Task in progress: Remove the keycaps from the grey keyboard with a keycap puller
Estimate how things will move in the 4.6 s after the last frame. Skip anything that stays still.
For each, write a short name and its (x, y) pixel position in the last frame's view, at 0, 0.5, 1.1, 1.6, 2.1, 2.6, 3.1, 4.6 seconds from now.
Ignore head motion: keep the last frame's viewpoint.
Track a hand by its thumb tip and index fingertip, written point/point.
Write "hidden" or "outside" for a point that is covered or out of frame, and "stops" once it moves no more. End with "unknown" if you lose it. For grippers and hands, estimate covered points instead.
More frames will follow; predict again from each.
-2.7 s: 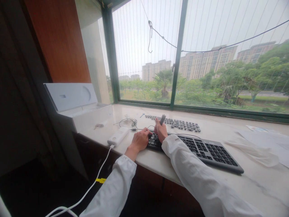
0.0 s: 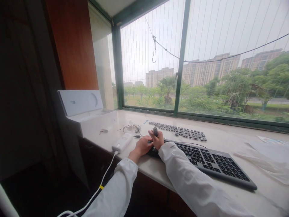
dark-handled keycap puller: (155, 132) (156, 132) (155, 135) (156, 133) (155, 134) (154, 134) (150, 141) (149, 141)
dark grey keycap: hidden (147, 137) (147, 136) (145, 136) (145, 135) (146, 135) (149, 124) (154, 123)
left hand: (154, 142)/(154, 142) (150, 136)/(150, 136) (149, 135)/(149, 134) (150, 135)/(150, 132) (149, 135)/(150, 132) (148, 135)/(147, 133) (151, 126)/(151, 125) (154, 124)/(154, 124)
right hand: (149, 131)/(155, 137) (154, 133)/(154, 133) (157, 138)/(151, 133) (152, 134)/(152, 133) (154, 135)/(152, 133) (157, 137)/(154, 135) (153, 144)/(154, 142) (151, 143)/(153, 143)

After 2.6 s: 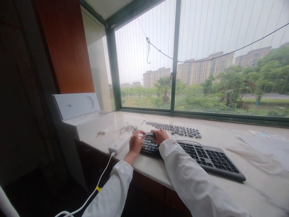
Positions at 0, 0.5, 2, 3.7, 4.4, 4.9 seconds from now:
dark-handled keycap puller: (150, 134) (147, 141) (145, 141) (158, 126) (156, 125) (153, 126)
dark grey keycap: (142, 135) (146, 125) (151, 124) hidden hidden hidden
left hand: (144, 135)/(144, 133) (148, 127)/(148, 125) (151, 125)/(151, 124) (144, 141)/(149, 141) stops
right hand: (153, 137)/(151, 135) (149, 143)/(151, 142) (148, 143)/(150, 143) (151, 125)/(153, 131) (151, 125)/(151, 131) (147, 126)/(150, 133)

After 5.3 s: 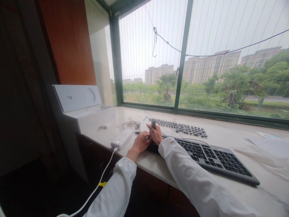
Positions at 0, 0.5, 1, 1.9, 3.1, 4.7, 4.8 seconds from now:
dark-handled keycap puller: (154, 124) (162, 122) (164, 123) (157, 122) (155, 123) hidden (157, 122)
right hand: (147, 125)/(151, 132) (156, 122)/(158, 128) (157, 122)/(159, 128) (151, 122)/(154, 130) (149, 123)/(152, 129) unknown

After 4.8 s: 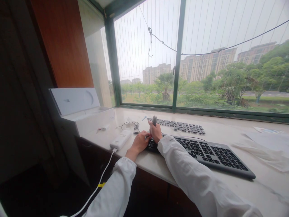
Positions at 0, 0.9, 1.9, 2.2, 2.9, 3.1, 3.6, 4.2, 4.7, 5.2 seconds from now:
dark-handled keycap puller: (154, 121) (152, 125) (154, 127) (163, 135) (165, 136) (164, 138) (160, 138) stops
dark grey keycap: hidden (147, 137) (145, 131) (145, 133) (145, 123) (149, 118) stops
left hand: (150, 138)/(151, 138) (150, 138)/(151, 138) (146, 132)/(147, 130) (147, 134)/(146, 133) (148, 125)/(147, 124) (150, 121)/(149, 120) (150, 121)/(150, 120) (150, 121)/(150, 120) (149, 121)/(150, 119) (149, 117)/(150, 117)
right hand: (149, 121)/(151, 128) (146, 124)/(151, 131) (154, 129)/(153, 128) (164, 135)/(164, 135) (169, 139)/(169, 139) (168, 139)/(168, 139) (165, 139)/(166, 139) stops

